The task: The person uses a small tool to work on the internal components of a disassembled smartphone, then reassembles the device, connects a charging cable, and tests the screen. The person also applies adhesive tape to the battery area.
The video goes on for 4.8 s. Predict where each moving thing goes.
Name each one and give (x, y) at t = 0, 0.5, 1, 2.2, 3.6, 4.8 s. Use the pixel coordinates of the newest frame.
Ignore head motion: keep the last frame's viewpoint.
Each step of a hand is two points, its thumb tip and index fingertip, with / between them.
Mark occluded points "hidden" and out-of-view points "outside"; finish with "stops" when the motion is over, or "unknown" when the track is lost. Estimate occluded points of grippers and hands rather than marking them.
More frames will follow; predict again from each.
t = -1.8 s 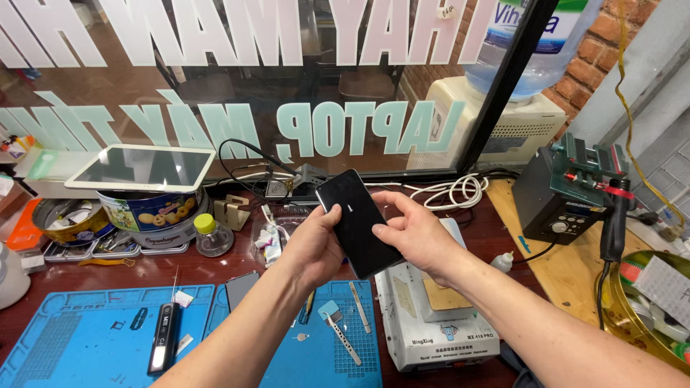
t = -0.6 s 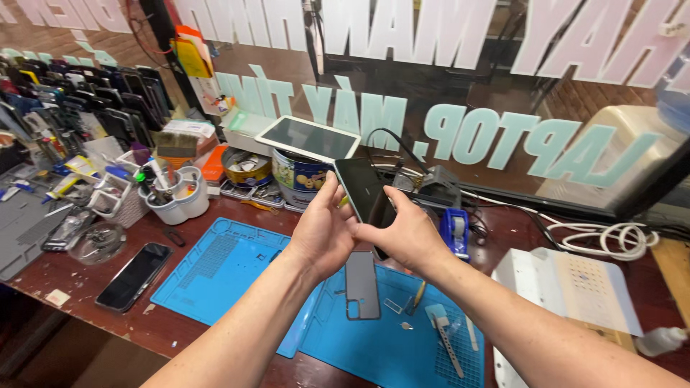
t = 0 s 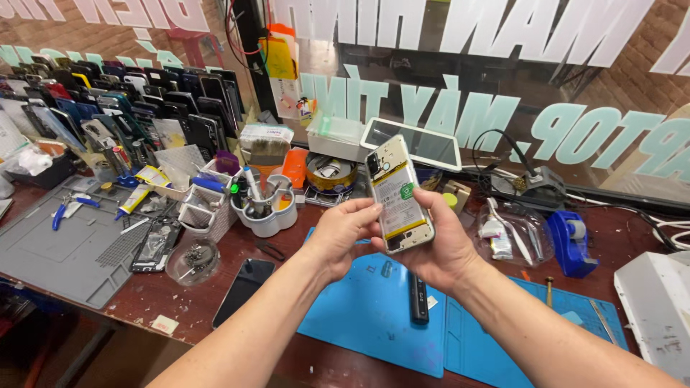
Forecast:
smartphone with back cover removed: (398, 195) (320, 168) (300, 148) (190, 140) (111, 132) (99, 98)
black multi-head charging cable: hidden hidden hidden outside (63, 200) (29, 135)
left hand: (377, 206)/(382, 204) (304, 172)/(312, 174) (288, 141)/(300, 144) (167, 120)/(189, 134) (83, 196)/(78, 206) (93, 116)/(95, 123)
right hand: (418, 187)/(379, 196) (332, 160)/(319, 167) (315, 138)/(306, 150) (178, 150)/(183, 150) (106, 126)/(107, 137) (97, 90)/(93, 99)

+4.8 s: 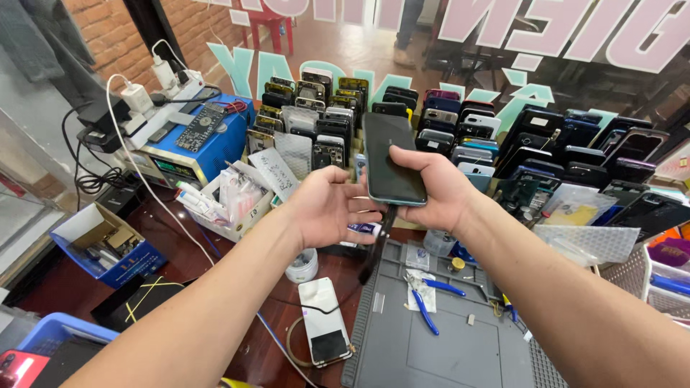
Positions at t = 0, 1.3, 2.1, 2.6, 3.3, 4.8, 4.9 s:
smartphone with back cover removed: (394, 160) (273, 171) (200, 186) (193, 212) (195, 196) (212, 177) (222, 173)
black multi-head charging cable: (372, 253) (220, 283) (193, 288) (192, 297) (202, 292) (196, 286) (199, 284)
left hand: (347, 180)/(369, 195) (249, 229)/(253, 225) (207, 243)/(216, 243) (192, 248)/(201, 251) (208, 244)/(218, 245) (221, 235)/(224, 235) (222, 230)/(224, 231)
right hand: (396, 148)/(374, 159) (259, 157)/(255, 166) (185, 190)/(186, 199) (184, 209)/(185, 220) (183, 183)/(173, 204) (207, 148)/(191, 177) (215, 153)/(203, 173)

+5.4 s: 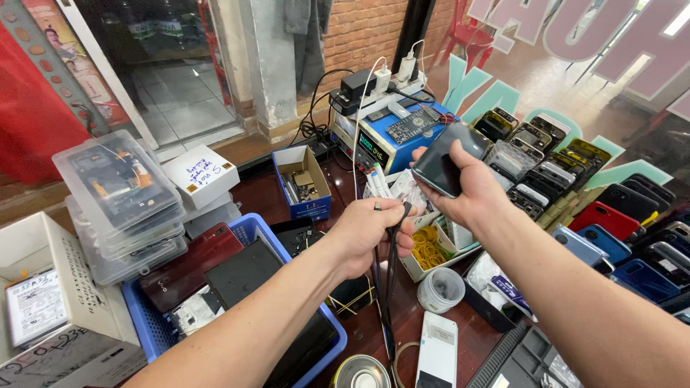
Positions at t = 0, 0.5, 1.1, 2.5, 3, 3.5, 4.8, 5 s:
smartphone with back cover removed: (451, 160) (438, 164) (440, 161) (435, 151) (438, 155) (509, 178) outside outside
black multi-head charging cable: (389, 253) (394, 247) (394, 244) (392, 240) (398, 241) (416, 260) (418, 317) (418, 317)
left hand: (405, 208)/(417, 214) (407, 204)/(418, 210) (408, 201)/(419, 208) (409, 195)/(414, 205) (415, 196)/(419, 204) (447, 222)/(446, 216) (676, 343)/(683, 335) outside
right hand: (461, 143)/(438, 147) (445, 145)/(424, 147) (447, 144)/(419, 150) (436, 138)/(404, 146) (441, 142)/(414, 147) (510, 168)/(485, 173) outside outside

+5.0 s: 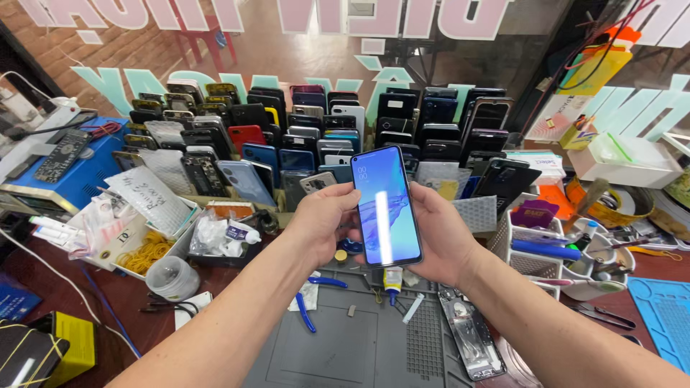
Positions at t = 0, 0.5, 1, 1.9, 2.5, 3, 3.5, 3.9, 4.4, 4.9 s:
smartphone with back cover removed: (386, 206) (414, 215) (392, 199) (385, 190) (389, 198) (382, 190) (383, 196) (377, 192) stops
left hand: (359, 192)/(369, 187) (390, 197)/(397, 190) (372, 181)/(386, 174) (364, 176)/(375, 169) (367, 180)/(382, 173) (364, 173)/(376, 164) (361, 182)/(375, 174) (358, 174)/(374, 172) (352, 166)/(369, 164) (355, 171)/(371, 171)
right hand: (408, 181)/(367, 193) (440, 196)/(399, 205) (390, 243)/(408, 183) (411, 188)/(394, 197) (395, 174)/(403, 134) (395, 213)/(400, 190) (409, 183)/(418, 163) (377, 236)/(398, 168) (399, 185)/(388, 179) (397, 195)/(396, 178)

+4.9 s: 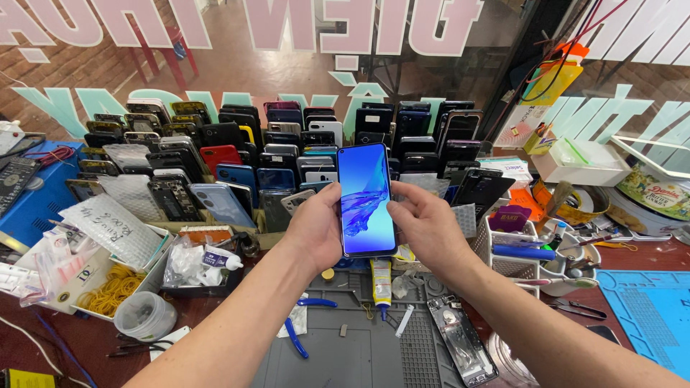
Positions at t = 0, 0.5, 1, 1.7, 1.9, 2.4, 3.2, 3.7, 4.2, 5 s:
smartphone with back cover removed: (365, 199) (365, 237) (376, 242) (401, 261) (407, 262) (428, 273) (432, 275) (442, 292) (469, 294) (466, 287)
left hand: (343, 183)/(358, 182) (352, 214)/(381, 219) (370, 231)/(379, 225) (395, 224)/(407, 235) (397, 225)/(413, 237) (421, 233)/(437, 243) (422, 238)/(437, 248) (431, 262)/(440, 264) (378, 260)/(383, 249) (394, 245)/(396, 258)
right hand: (389, 204)/(384, 187) (388, 225)/(396, 206) (394, 230)/(389, 226) (420, 244)/(411, 247) (457, 237)/(456, 255) (528, 267)/(532, 267) (514, 267)/(517, 273) (453, 257)/(441, 264) (482, 254)/(468, 261) (478, 246)/(462, 251)

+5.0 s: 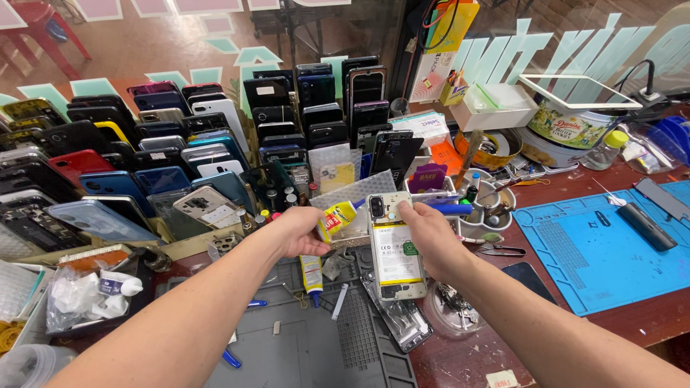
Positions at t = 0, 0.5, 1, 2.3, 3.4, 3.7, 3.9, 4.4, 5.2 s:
smartphone with back cover removed: (396, 246) (388, 233) (399, 239) (679, 217) outside outside outside outside outside
yellow glue tube with blue cap: (339, 218) (353, 216) (345, 225) outside outside outside outside outside outside
left hand: (326, 217)/(331, 229) (358, 220)/(363, 223) (397, 239)/(403, 231) (685, 210)/(688, 212) outside outside outside outside outside
right hand: (401, 203)/(389, 210) (394, 202)/(382, 200) (400, 205)/(395, 199) outside outside outside outside outside outside

